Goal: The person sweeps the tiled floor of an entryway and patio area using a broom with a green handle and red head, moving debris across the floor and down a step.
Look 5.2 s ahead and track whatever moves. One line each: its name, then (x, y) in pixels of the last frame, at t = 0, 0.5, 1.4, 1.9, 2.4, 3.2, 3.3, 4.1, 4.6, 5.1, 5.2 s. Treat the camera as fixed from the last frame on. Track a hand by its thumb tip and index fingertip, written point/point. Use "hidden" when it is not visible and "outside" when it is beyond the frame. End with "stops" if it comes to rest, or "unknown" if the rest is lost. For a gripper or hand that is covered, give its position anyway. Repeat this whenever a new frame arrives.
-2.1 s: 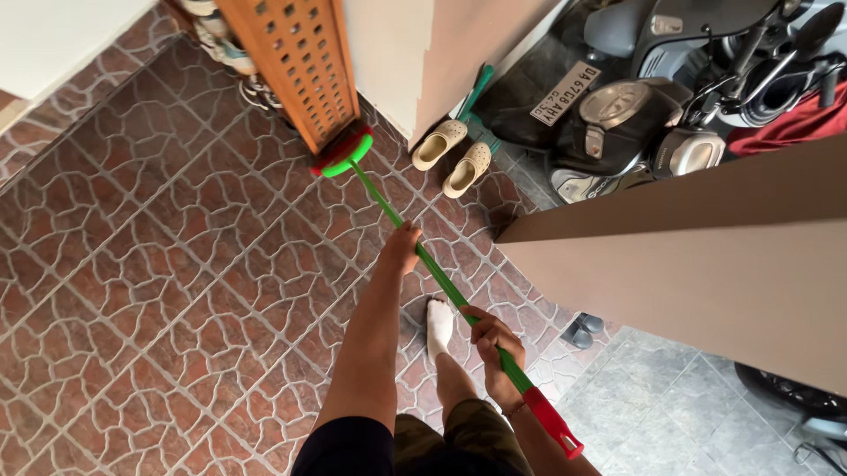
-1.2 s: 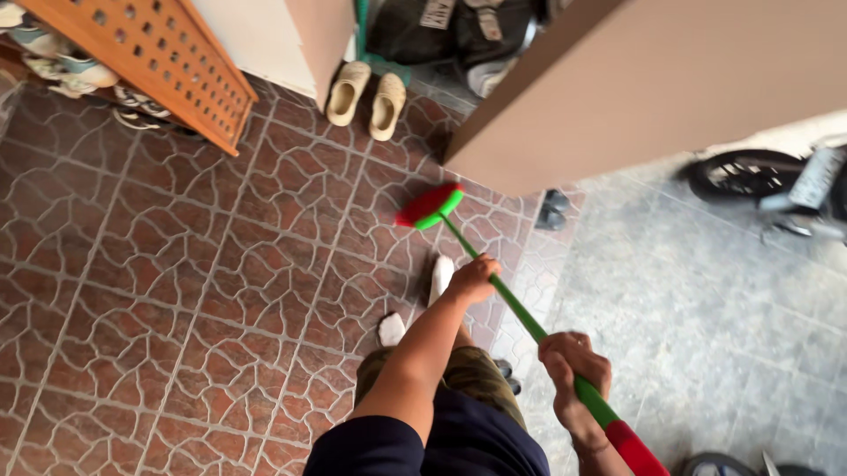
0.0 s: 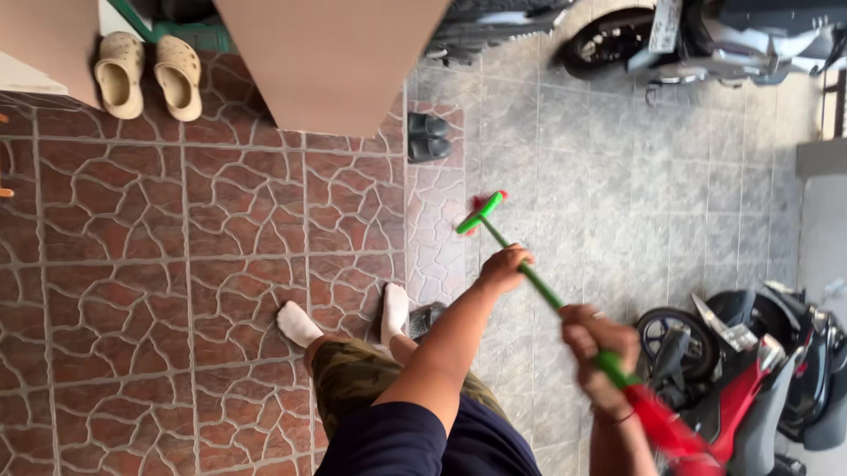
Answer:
green-handled broom with red head: (536, 280) (458, 274) (182, 294) (143, 83) (146, 77) (182, 158) (81, 90) outside outside outside outside
left hand: (528, 270)/(529, 267) (457, 260)/(441, 258) (207, 294)/(187, 300) (168, 102)/(162, 113) (181, 106)/(167, 110) (219, 198)/(210, 202) (144, 155)/(125, 158) outside outside outside outside
right hand: (570, 321)/(564, 318) (502, 281)/(511, 298) (153, 224)/(192, 234) outside outside (67, 6)/(110, 7) outside outside outside outside outside

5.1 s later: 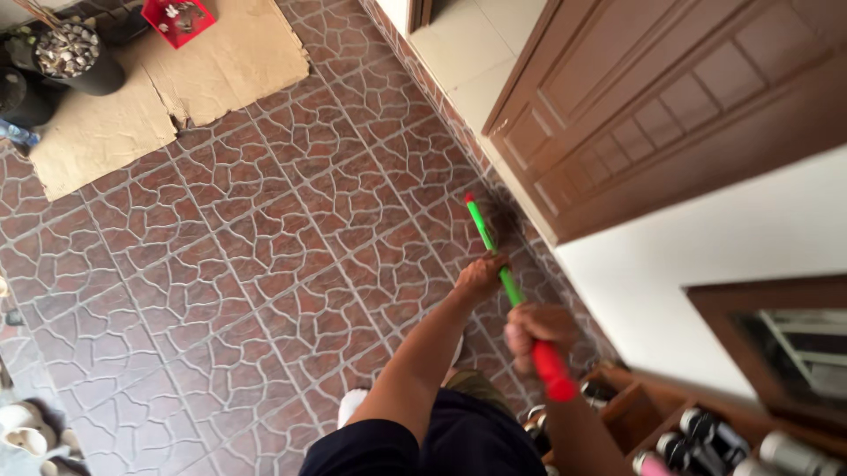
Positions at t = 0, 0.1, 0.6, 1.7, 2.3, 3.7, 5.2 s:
green-handled broom with red head: (508, 282) (505, 263) (462, 226) (459, 156) (467, 77) outside (379, 2)
left hand: (505, 273)/(508, 265) (503, 261)/(505, 256) (446, 240)/(441, 237) (446, 179)/(448, 170) (456, 114)/(456, 107) (490, 40)/(485, 35) (406, 34)/(401, 42)
right hand: (513, 324)/(519, 321) (510, 292)/(515, 286) (546, 177)/(554, 202) (529, 103)/(532, 128) (502, 11)/(512, 28) outside outside

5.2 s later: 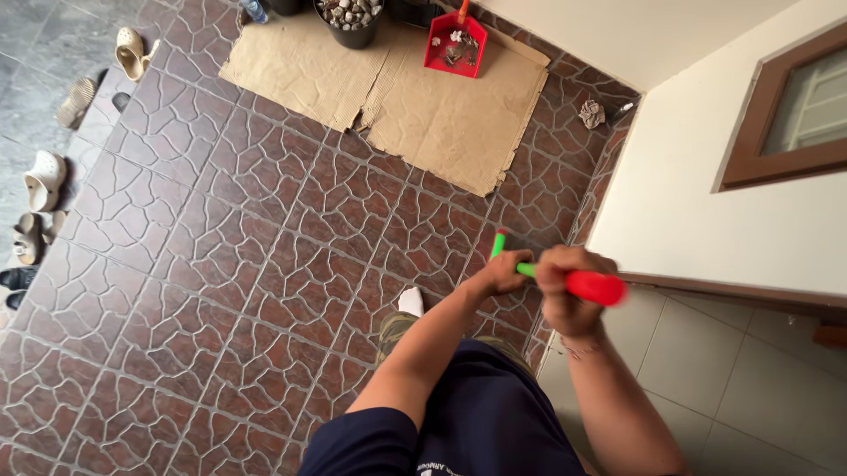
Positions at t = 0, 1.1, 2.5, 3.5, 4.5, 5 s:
green-handled broom with red head: (525, 270) (352, 170) (150, 66) outside outside outside
left hand: (535, 273)/(526, 268) (360, 172)/(349, 169) (209, 84)/(206, 95) (28, 128)/(16, 131) outside outside
right hand: (545, 265)/(550, 271) (391, 175)/(417, 166) outside outside outside outside

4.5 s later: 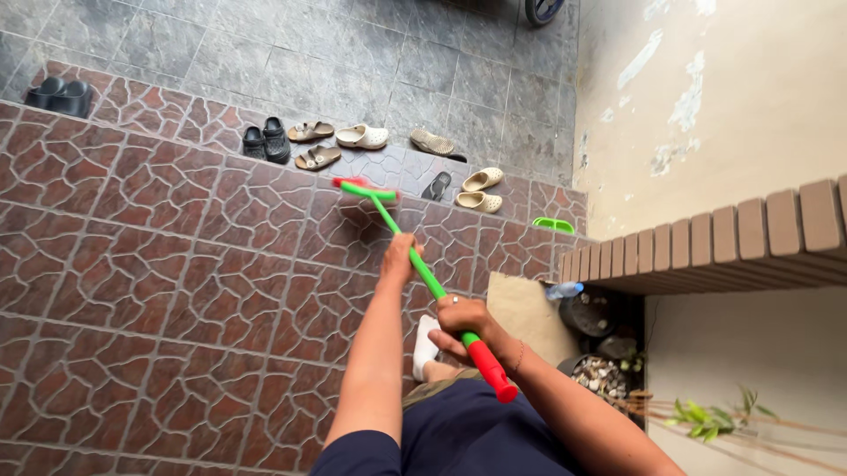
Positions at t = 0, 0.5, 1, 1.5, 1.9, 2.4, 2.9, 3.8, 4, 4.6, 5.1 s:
green-handled broom with red head: (421, 267) (437, 214) (417, 186) (488, 119) (537, 147) (621, 117) (626, 157) (604, 151) (590, 129) (389, 159) (308, 175)
left hand: (421, 247)/(414, 245) (421, 233)/(415, 238) (409, 202)/(404, 202) (484, 155)/(478, 149) (519, 192)/(518, 189) (586, 153)/(580, 146) (590, 161)/(585, 163) (567, 171)/(569, 167) (551, 149)/(555, 141) (377, 190)/(370, 194) (330, 186)/(327, 183)
right hand: (434, 326)/(461, 328) (497, 142)/(504, 173) (448, 159)/(457, 175) (537, 38)/(542, 63) (562, 61)/(568, 88) (693, 31)/(684, 72) (679, 87)/(678, 115) (662, 108)/(654, 129) (667, 98)/(649, 119) (421, 78)/(433, 114) (278, 121)/(311, 139)

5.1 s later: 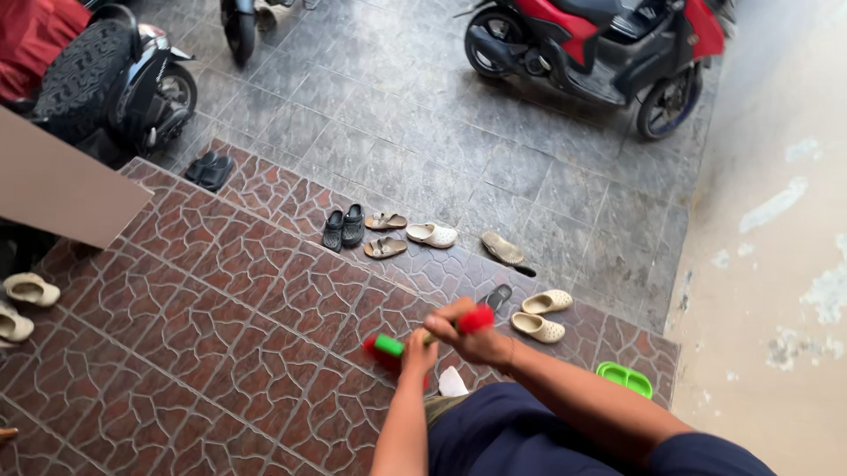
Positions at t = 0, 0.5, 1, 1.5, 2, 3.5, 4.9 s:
green-handled broom with red head: (429, 337) (394, 314) (331, 381) (356, 277) (292, 320) (59, 241) (102, 170)
left hand: (437, 331)/(433, 326) (400, 317)/(393, 319) (335, 380)/(338, 384) (375, 272)/(370, 278) (306, 340)/(288, 340) (223, 289)/(181, 278) (236, 257)/(209, 258)
right hand: (431, 316)/(455, 332) (404, 283)/(414, 306) (318, 358)/(349, 351) (338, 284)/(369, 282) (308, 227)/(317, 243) (77, 198)/(134, 195) (90, 202)/(115, 191)

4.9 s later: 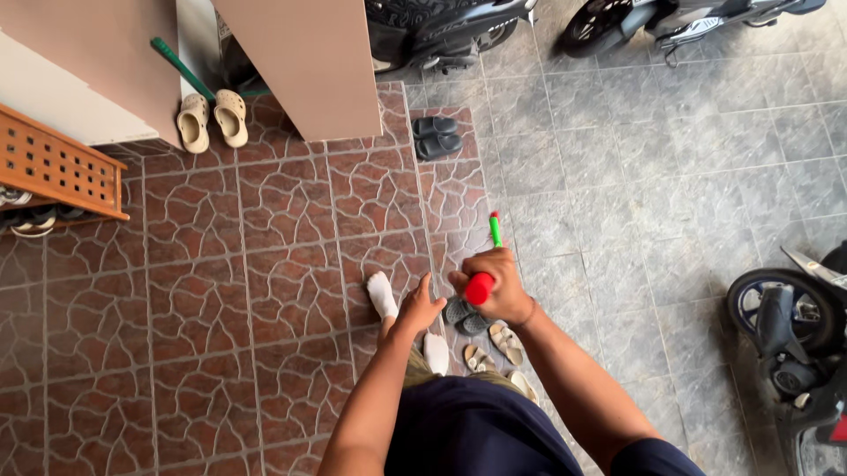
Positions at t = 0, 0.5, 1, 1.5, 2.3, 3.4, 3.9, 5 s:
green-handled broom with red head: (490, 262) (395, 244) (347, 243) (409, 218) (374, 211) (327, 255) (233, 279) (81, 240)
left hand: (446, 298)/(427, 269) (391, 263)/(383, 242) (342, 253)/(333, 236) (431, 224)/(431, 209) (390, 214)/(383, 207) (338, 245)/(332, 240) (255, 284)/(249, 287) (133, 242)/(117, 248)
right hand: (452, 275)/(477, 287) (488, 230)/(506, 254) (372, 218)/(371, 237) (362, 251)/(380, 256) (348, 258)/(358, 250) (330, 285)/(334, 277) (187, 215)/(224, 218) outside/(37, 214)

